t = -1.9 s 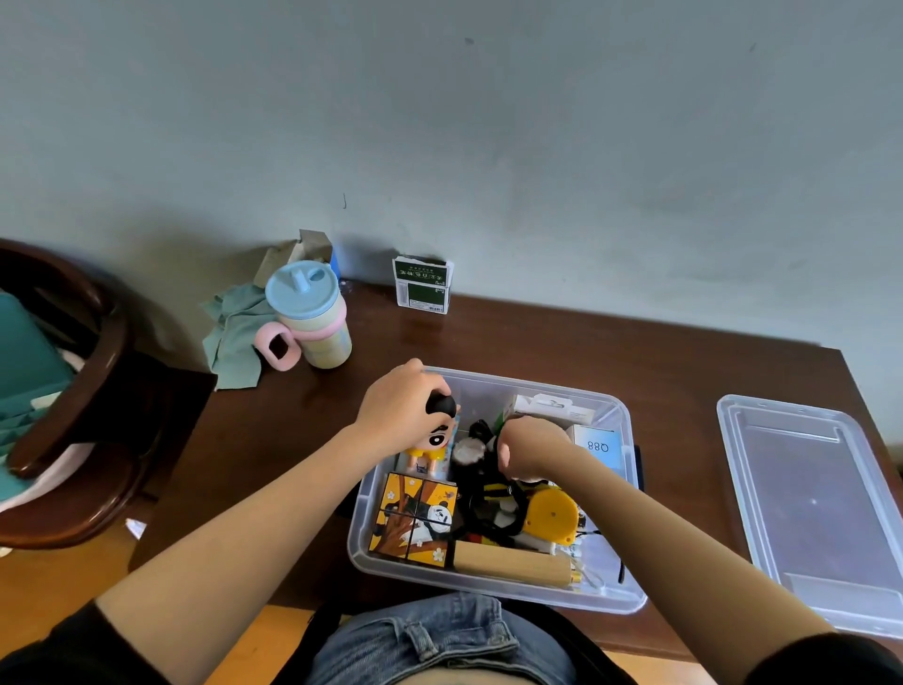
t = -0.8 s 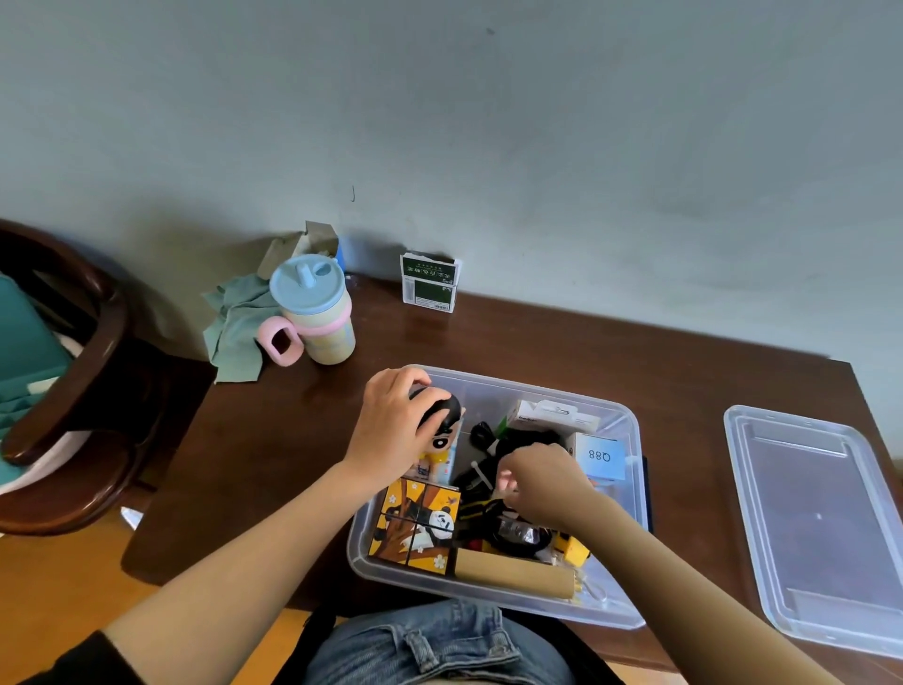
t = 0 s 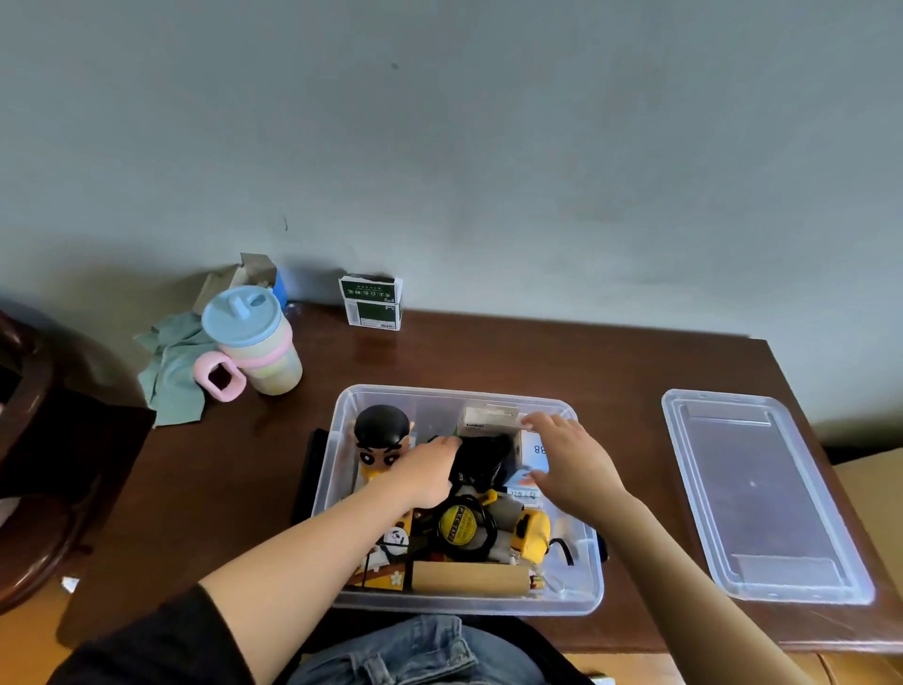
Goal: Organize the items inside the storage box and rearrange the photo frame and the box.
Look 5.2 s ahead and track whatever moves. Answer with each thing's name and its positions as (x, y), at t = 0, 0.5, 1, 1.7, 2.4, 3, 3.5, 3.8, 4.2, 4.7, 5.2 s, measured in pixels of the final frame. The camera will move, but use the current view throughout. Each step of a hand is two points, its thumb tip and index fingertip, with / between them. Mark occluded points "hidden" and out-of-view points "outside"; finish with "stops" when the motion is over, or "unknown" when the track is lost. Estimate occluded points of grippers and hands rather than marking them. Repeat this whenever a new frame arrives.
light blue Q88 box: (531, 453) (528, 460) (527, 462) (531, 463) (534, 461) (520, 442) (485, 454) (486, 455) (480, 454) (490, 454) (490, 454)
large coiled black cable: (463, 528) (463, 528) (463, 528) (463, 528) (463, 528) (467, 467) (456, 465) (453, 474) (430, 460) (460, 518) (463, 536)
left hand: (448, 479)/(458, 442) (452, 493)/(451, 453) (456, 492)/(440, 465) (445, 497)/(427, 511) (491, 468)/(477, 455) (443, 476)/(467, 442) (450, 488)/(444, 472) (446, 485)/(448, 490) (419, 457)/(435, 440) (457, 516)/(473, 513) (476, 515)/(452, 544)
right hand: (526, 465)/(519, 416) (521, 470)/(515, 425) (516, 470)/(516, 429) (517, 473)/(518, 429) (523, 471)/(519, 425) (527, 459)/(527, 423) (483, 470)/(473, 426) (489, 464)/(486, 430) (487, 461)/(485, 433) (542, 514)/(515, 504) (507, 496)/(528, 498)

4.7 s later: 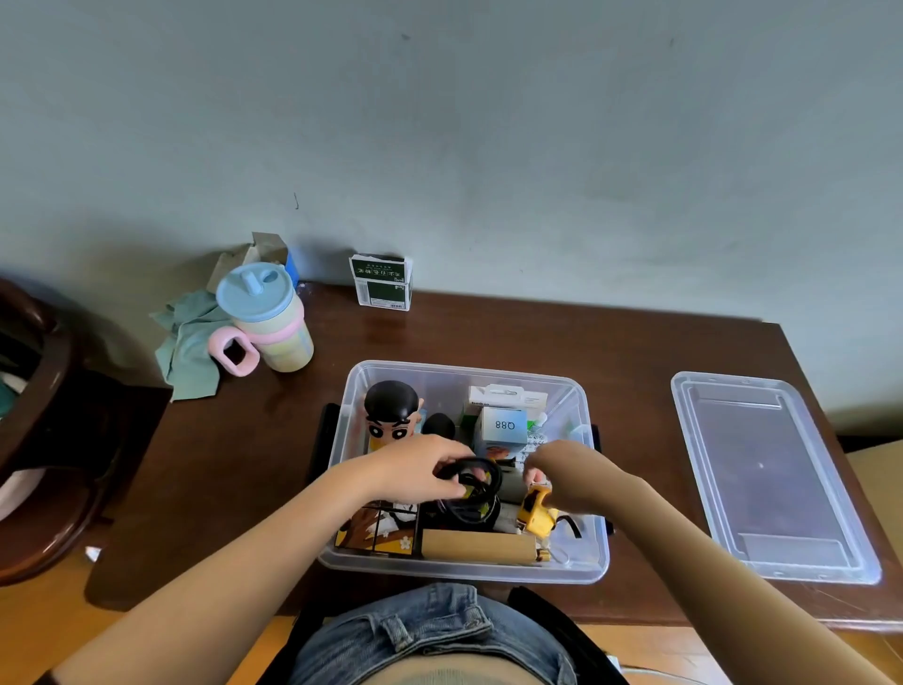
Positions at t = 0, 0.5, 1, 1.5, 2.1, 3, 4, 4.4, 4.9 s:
large coiled black cable: (468, 487) (473, 506) stops
gray cylindrical mini fan: (514, 486) (511, 485) (513, 470) (518, 442) (516, 435) (446, 408) stops
white power bank with loop strap: (506, 518) (506, 518) (506, 518) (506, 518) (506, 518) (506, 518) (506, 518) (503, 515) (512, 499)
left hand: (465, 486)/(481, 484) (484, 485)/(461, 514) (445, 446)/(458, 439) (453, 455)/(451, 424) (461, 466)/(467, 433) (461, 477)/(456, 467) (454, 451)/(449, 430) (459, 460)/(458, 427) (458, 469)/(463, 458)
right hand: (549, 488)/(522, 478) (515, 471)/(536, 472) (494, 474)/(517, 459) (523, 444)/(540, 429) (519, 431)/(529, 412) (440, 409)/(449, 386) (522, 455)/(517, 463) (507, 519)/(525, 512) (521, 491)/(534, 490)

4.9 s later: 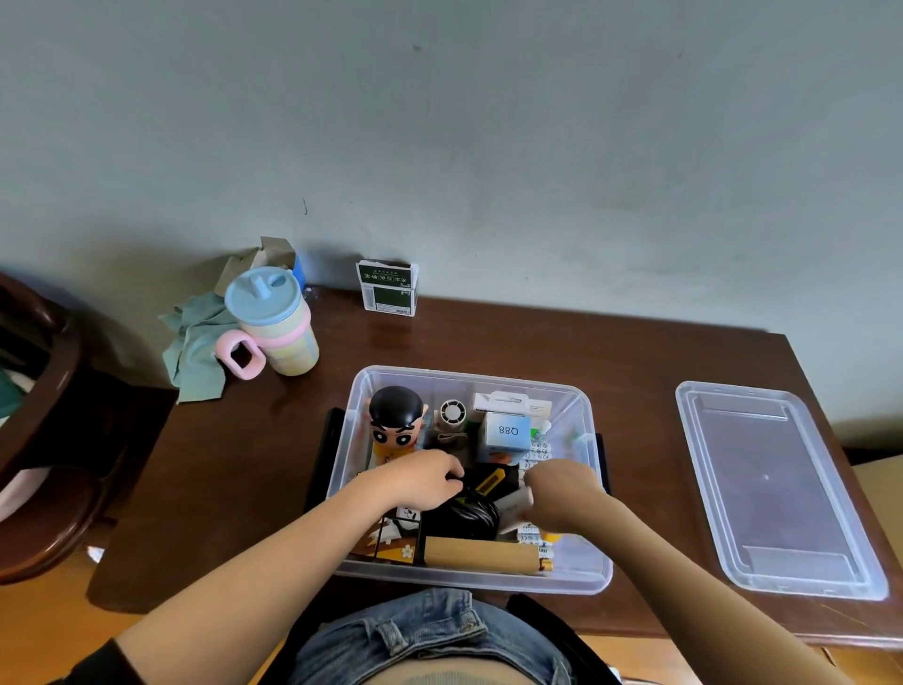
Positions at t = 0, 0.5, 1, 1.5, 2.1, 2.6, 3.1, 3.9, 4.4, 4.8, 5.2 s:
white power bank with loop strap: (515, 507) (508, 460) (474, 439) (473, 427) (477, 416) (460, 397) (450, 417) (438, 441) (427, 448) (427, 442) (451, 451)
left hand: (462, 476)/(466, 465) (483, 436)/(502, 445) (461, 413)/(468, 441) (456, 417)/(480, 434) (474, 427)/(495, 423) (445, 478)/(443, 467) (480, 498)/(439, 467) (460, 503)/(438, 503) (447, 509)/(423, 515) (448, 510)/(423, 515) (451, 496)/(433, 491)
right hand: (524, 499)/(538, 499) (521, 460)/(516, 456) (520, 432)/(516, 422) (483, 457)/(472, 417) (469, 423)/(466, 423) (451, 404)/(460, 396) (445, 420)/(459, 416) (461, 447)/(452, 434) (452, 448)/(449, 454) (450, 448)/(449, 448) (486, 442)/(483, 447)

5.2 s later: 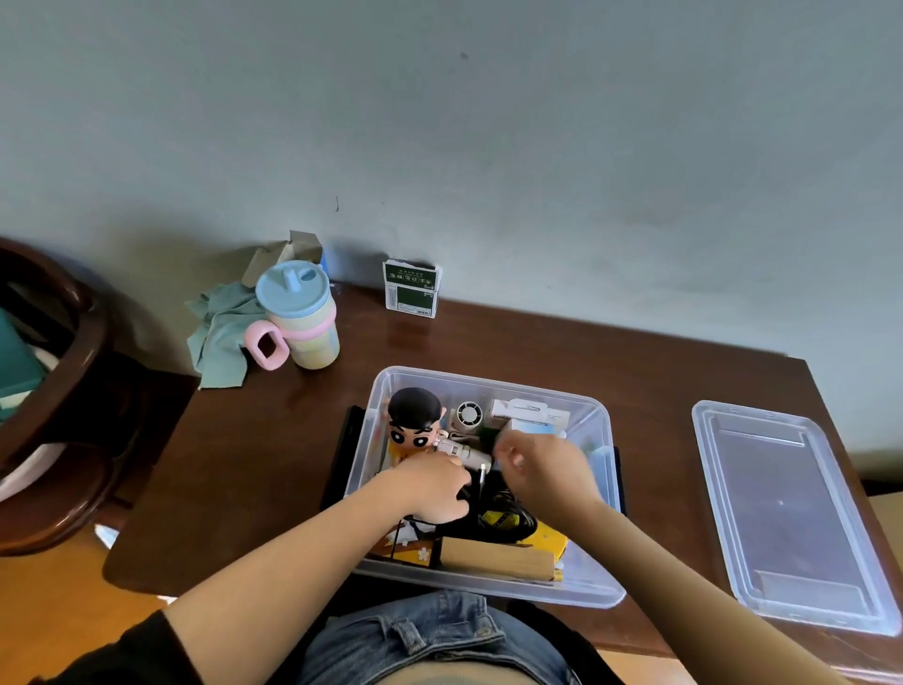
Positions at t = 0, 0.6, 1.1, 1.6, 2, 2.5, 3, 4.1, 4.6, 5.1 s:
large coiled black cable: (499, 517) (508, 504) (509, 508) (488, 474) (468, 464) (511, 472) (435, 499) (429, 521) stops
yellow tape measure: (546, 538) (546, 538) (546, 538) (546, 538) (546, 538) (546, 538) (546, 538) (546, 518) (556, 512) (556, 520)
yellow utility knife: hidden hidden hidden hidden (501, 516) (501, 516) (501, 516) (495, 503) (486, 535) (486, 535)
left hand: (466, 499)/(448, 493) (475, 495)/(474, 486) (483, 509)/(488, 478) (473, 451)/(478, 456) (445, 434)/(457, 435) (478, 436)/(489, 435) (418, 473)/(441, 459) (480, 488)/(470, 492) (472, 517)/(475, 489) (467, 491)/(463, 507)
right hand: (506, 448)/(501, 453) (510, 448)/(533, 480) (529, 498)/(519, 511) (547, 488)/(537, 496) (520, 511)/(516, 503) (526, 471)/(533, 463) (449, 478)/(449, 471) (558, 507)/(558, 500) (561, 510)/(567, 498) (563, 515)/(567, 504)

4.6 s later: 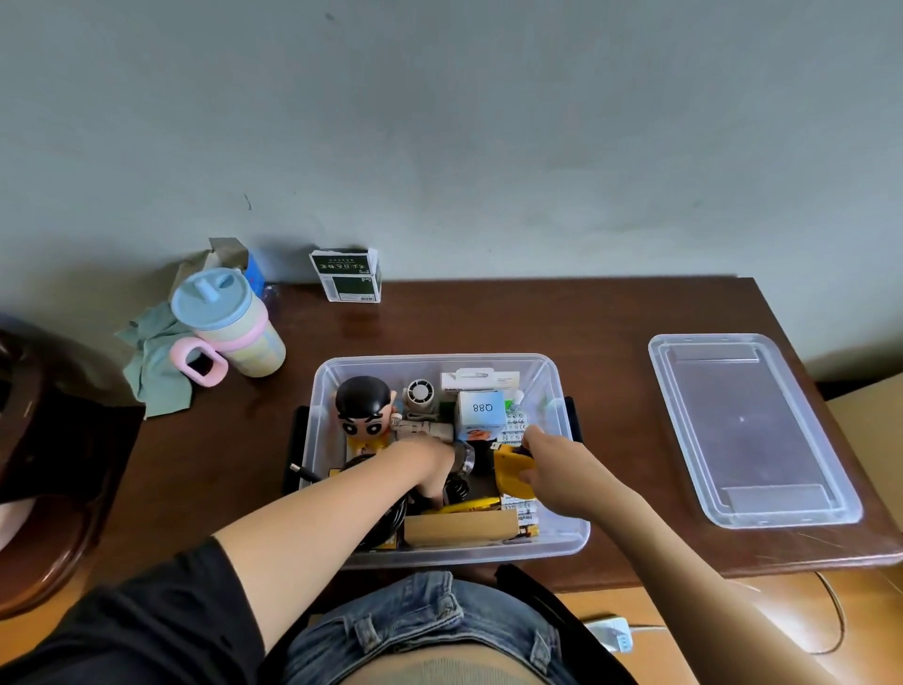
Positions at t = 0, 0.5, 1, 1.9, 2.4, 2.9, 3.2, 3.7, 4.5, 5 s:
large coiled black cable: (378, 520) (378, 520) (378, 520) (378, 520) (378, 520) (378, 520) (378, 520) (350, 505) (375, 468) (446, 434)
yellow tape measure: (514, 472) (514, 478) hidden hidden (492, 450) stops
black cable bundle with white tie: (456, 487) (456, 487) (456, 487) (456, 487) (436, 495) (517, 502) (535, 519) stops
small black cable bundle: hidden hidden (428, 444) (418, 411) (417, 400) (479, 458) (505, 489) (476, 493) stops
left hand: (438, 492)/(440, 463) (429, 468)/(427, 484) (420, 446)/(438, 444) (433, 418)/(422, 417) (432, 411)/(429, 402) (471, 472)/(479, 447) (479, 486)/(498, 476) (382, 452)/(379, 424) (396, 437)/(390, 438) (443, 408)/(457, 396)
right hand: (520, 469)/(525, 456) (523, 473)/(526, 461) (501, 444)/(508, 447) (468, 454)/(476, 466) (448, 497)/(430, 472) (538, 480)/(538, 482) (529, 446)/(518, 451) (477, 459)/(451, 469) (414, 459)/(421, 474) (484, 432)/(482, 432)

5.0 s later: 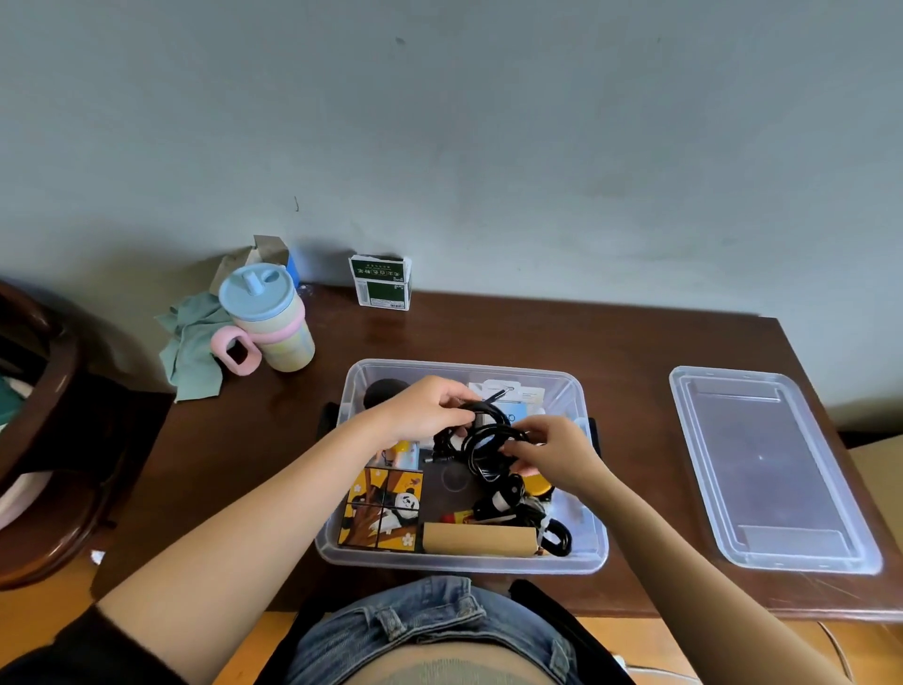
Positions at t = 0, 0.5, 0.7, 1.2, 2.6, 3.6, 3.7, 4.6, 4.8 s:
large coiled black cable: (481, 439) (468, 458) (470, 457) (467, 448) (453, 445) (447, 450) stops
black cable bundle with white tie: (553, 537) (553, 537) (553, 537) (553, 537) hidden (554, 509) (544, 493) hidden hidden
left hand: (470, 416)/(484, 407) (443, 441)/(458, 436) (452, 433)/(457, 427) (428, 425)/(460, 424) (447, 437)/(451, 432) (423, 443)/(447, 443) (425, 440)/(448, 444) (438, 448)/(443, 467) (438, 447)/(454, 465)
right hand: (507, 444)/(506, 444) (491, 460)/(485, 458) (494, 448)/(486, 442) (497, 441)/(496, 448) (463, 486)/(445, 475) (556, 498)/(566, 487) (538, 486)/(554, 476) (466, 470)/(467, 466) (476, 468)/(489, 457)

